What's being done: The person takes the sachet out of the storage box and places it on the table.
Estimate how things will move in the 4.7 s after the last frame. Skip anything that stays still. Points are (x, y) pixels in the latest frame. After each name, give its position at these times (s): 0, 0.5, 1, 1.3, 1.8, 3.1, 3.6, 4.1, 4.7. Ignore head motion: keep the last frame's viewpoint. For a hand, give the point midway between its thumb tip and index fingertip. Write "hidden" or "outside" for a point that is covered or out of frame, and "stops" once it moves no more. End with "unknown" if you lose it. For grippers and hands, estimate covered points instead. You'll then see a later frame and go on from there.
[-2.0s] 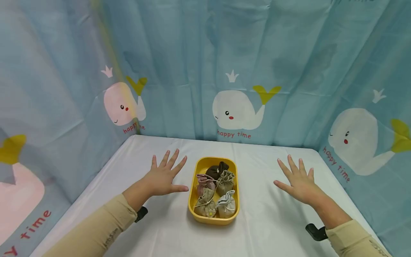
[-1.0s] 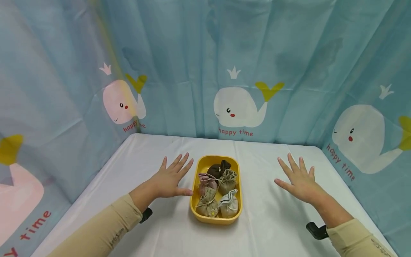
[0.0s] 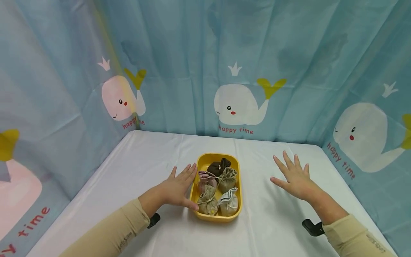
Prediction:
right hand: (271, 167) (270, 168) (268, 168) (264, 166) (249, 164) (224, 195) (224, 198) (226, 198) (227, 195)

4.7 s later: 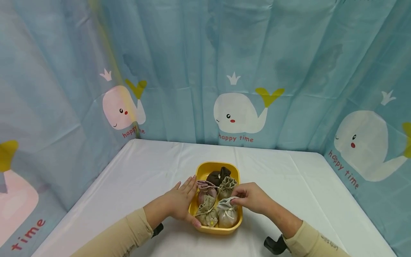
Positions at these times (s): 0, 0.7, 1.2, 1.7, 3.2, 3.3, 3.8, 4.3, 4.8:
white drawstring sachet: (227, 214) (228, 203) (230, 199) (233, 194) (265, 175) (266, 175) (265, 177) (266, 180) (265, 181)
right hand: (227, 204) (228, 193) (231, 188) (235, 182) (268, 165) (269, 166) (270, 169) (272, 173) (271, 175)

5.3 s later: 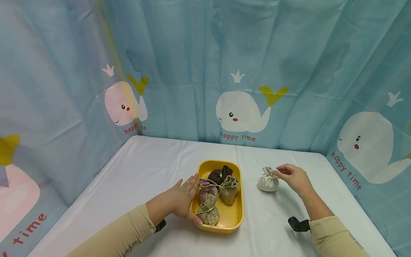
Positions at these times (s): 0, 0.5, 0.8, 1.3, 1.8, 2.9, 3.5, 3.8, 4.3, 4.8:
right hand: (273, 172) (272, 167) (266, 165) (254, 168) (243, 174) (229, 184) (230, 184) (230, 184) (230, 182) (231, 179)

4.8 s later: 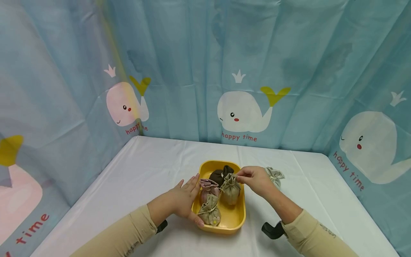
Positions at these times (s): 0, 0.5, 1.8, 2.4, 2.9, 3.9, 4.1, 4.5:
plain khaki drawstring sachet: (231, 189) (233, 185) (239, 181) (243, 179) (249, 177) (269, 175) (271, 176) (279, 177)
right hand: (232, 179) (235, 176) (242, 170) (246, 168) (254, 165) (277, 164) (279, 165) (289, 165)

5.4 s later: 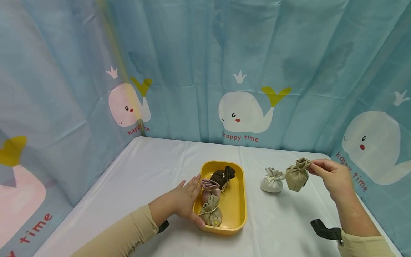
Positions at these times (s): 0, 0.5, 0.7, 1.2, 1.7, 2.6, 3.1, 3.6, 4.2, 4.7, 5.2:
plain khaki drawstring sachet: (297, 176) (300, 181) (299, 184) (294, 190) stops
right hand: (309, 165) (310, 170) (309, 173) (301, 179) (299, 181) (301, 178) (305, 172) (295, 161) (267, 156) (242, 159) (225, 167)

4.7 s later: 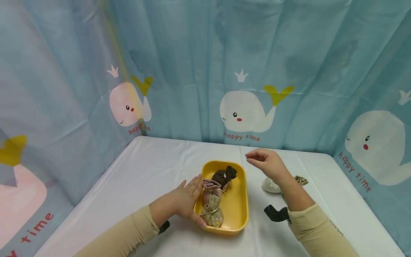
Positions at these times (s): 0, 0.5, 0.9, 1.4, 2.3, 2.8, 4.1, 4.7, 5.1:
right hand: (243, 159) (226, 168) (217, 170) (212, 175) (209, 185) (210, 185) (212, 184) (214, 181) (216, 175)

